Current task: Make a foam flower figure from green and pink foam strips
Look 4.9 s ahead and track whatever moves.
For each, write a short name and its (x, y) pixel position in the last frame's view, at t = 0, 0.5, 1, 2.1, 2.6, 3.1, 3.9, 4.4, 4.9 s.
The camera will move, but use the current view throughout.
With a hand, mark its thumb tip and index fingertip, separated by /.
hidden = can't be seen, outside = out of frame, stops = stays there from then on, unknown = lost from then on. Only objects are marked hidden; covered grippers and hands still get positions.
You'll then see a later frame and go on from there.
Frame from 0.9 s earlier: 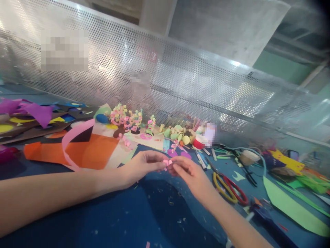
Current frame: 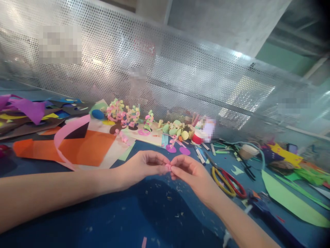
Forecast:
small pink foam flower piece: (169, 167) (169, 169) (171, 175) (168, 171) (168, 174) (167, 174) (167, 169) (168, 170) (169, 175)
left hand: (170, 169)/(171, 166) (170, 171)/(172, 168) (171, 178)/(173, 174) (168, 174)/(169, 171) (169, 177)/(170, 175) (170, 177)/(170, 173) (168, 172)/(167, 168) (168, 173)/(169, 168) (169, 179)/(169, 175)
right hand: (172, 168)/(172, 167) (171, 169)/(173, 167) (174, 178)/(174, 169) (172, 171)/(171, 167) (170, 173)/(169, 169) (171, 172)/(170, 175) (173, 172)/(172, 171) (174, 175)/(172, 173) (176, 180)/(173, 179)

